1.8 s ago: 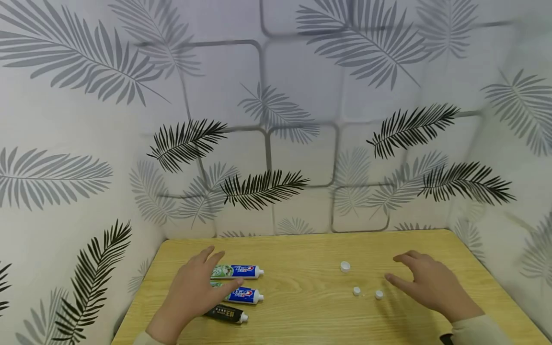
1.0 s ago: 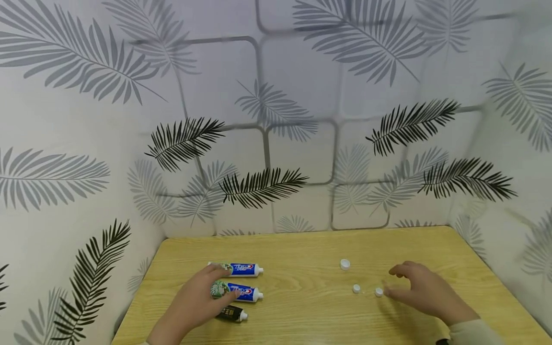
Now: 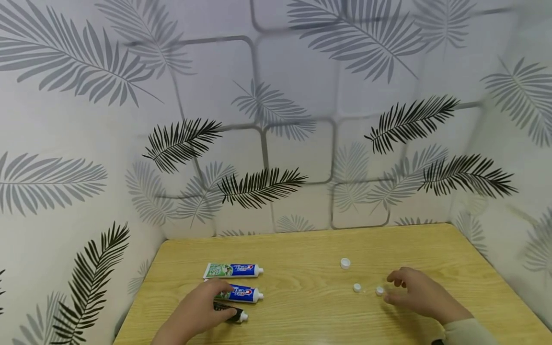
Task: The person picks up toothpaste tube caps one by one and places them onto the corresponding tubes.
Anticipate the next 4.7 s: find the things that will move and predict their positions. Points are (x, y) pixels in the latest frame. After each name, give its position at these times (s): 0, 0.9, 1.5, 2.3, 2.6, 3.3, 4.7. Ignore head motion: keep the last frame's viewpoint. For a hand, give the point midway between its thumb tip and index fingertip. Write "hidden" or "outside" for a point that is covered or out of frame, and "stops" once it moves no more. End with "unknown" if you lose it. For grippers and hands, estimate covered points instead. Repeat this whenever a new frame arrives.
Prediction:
left hand: (242, 293) (241, 302) (243, 305) stops
right hand: (377, 280) (372, 286) (370, 288) (367, 286) (368, 286) (368, 284) (346, 261)

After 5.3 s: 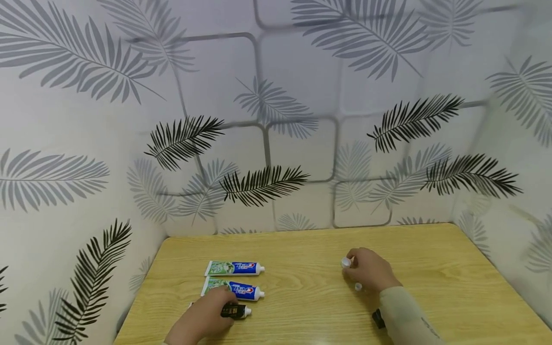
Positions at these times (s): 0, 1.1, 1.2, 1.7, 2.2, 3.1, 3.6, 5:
black toothpaste tube: (223, 310) (235, 306) (237, 305) (250, 299) (269, 292) (283, 293) (289, 296) (290, 297)
large white cap: (346, 263) (345, 268) (346, 268) (340, 270) (327, 278) (319, 284) stops
left hand: (241, 305) (255, 296) (257, 295) (270, 287) (288, 281) (300, 281) (306, 285) (309, 287)
right hand: (340, 258) (338, 264) (339, 264) (334, 264) (322, 272) (314, 277) stops

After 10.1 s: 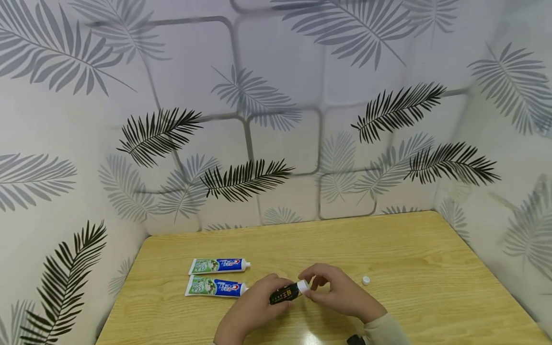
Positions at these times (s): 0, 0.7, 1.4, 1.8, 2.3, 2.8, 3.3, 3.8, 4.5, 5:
large white cap: (303, 286) (302, 287) (303, 288) (302, 288) (303, 289) (303, 290) (303, 292) (305, 293) stops
right hand: (300, 277) (299, 278) (301, 279) (300, 280) (300, 281) (300, 282) (300, 284) (301, 286) (302, 289) (305, 284)

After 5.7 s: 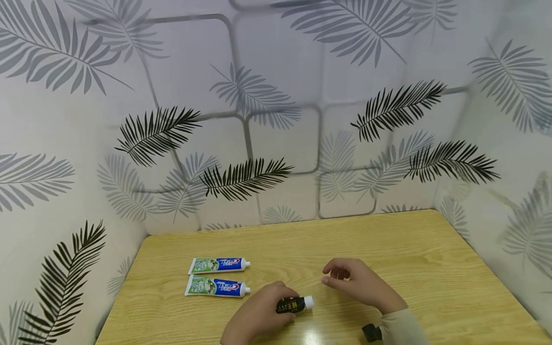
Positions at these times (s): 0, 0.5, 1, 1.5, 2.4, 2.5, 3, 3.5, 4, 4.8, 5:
left hand: (298, 298) (298, 301) (298, 303) (297, 306) (282, 283) (278, 281) (256, 279) (248, 280) (240, 281) (245, 282) (247, 282)
right hand: (320, 268) (332, 262) (341, 261) (344, 263) (343, 267) (343, 268) stops

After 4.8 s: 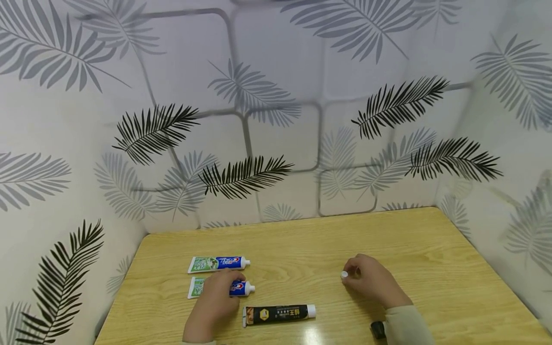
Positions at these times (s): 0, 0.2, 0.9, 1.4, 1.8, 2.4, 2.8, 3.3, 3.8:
blue and green toothpaste tube: (221, 287) (222, 289) (229, 292) (237, 290) (243, 291) (255, 289) (260, 291) (264, 291) (265, 291)
small white cap: (344, 274) (343, 272) (344, 271) (341, 271) (336, 271) (316, 278) (306, 282) (301, 283) (300, 284)
left hand: (245, 281) (246, 281) (255, 280) (261, 279) (266, 279) (277, 276) (282, 277) (287, 277) (287, 279)
right hand: (339, 270) (339, 268) (341, 266) (338, 266) (332, 265) (313, 272) (304, 276) (298, 276) (297, 277)

